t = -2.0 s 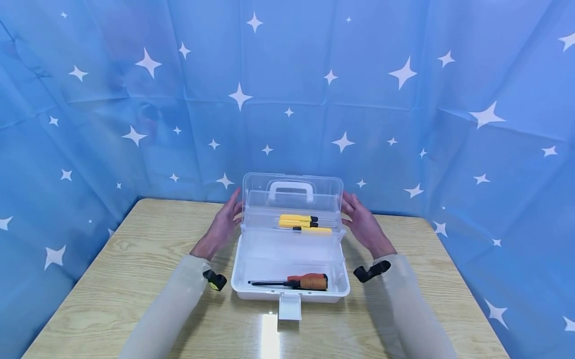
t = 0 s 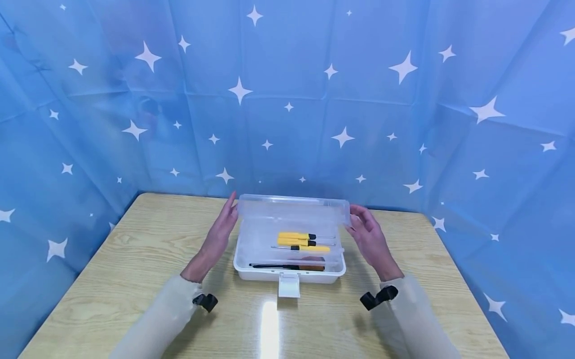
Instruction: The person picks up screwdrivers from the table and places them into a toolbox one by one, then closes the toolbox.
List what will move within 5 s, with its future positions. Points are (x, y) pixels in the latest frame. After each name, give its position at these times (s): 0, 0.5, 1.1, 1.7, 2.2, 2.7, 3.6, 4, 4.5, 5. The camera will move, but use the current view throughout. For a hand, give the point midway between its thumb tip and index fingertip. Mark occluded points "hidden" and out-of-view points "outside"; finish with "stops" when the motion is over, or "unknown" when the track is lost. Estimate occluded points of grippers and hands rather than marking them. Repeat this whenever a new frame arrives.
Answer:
left hand: (241, 201) (244, 211) (244, 222) (246, 234) (247, 236) (260, 235) (291, 227) (291, 227) unknown
right hand: (356, 211) (355, 224) (353, 235) (351, 248) (351, 249) (346, 245) (295, 263) (291, 274) (291, 270) (292, 264)

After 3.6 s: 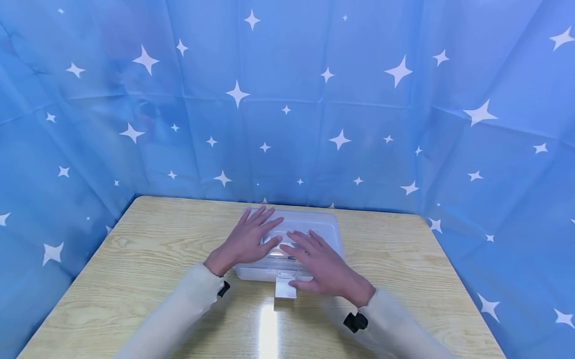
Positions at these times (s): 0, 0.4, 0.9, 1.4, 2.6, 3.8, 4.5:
right hand: (293, 265) (289, 276) (289, 272) (290, 266) (289, 277) (288, 271) (289, 269)

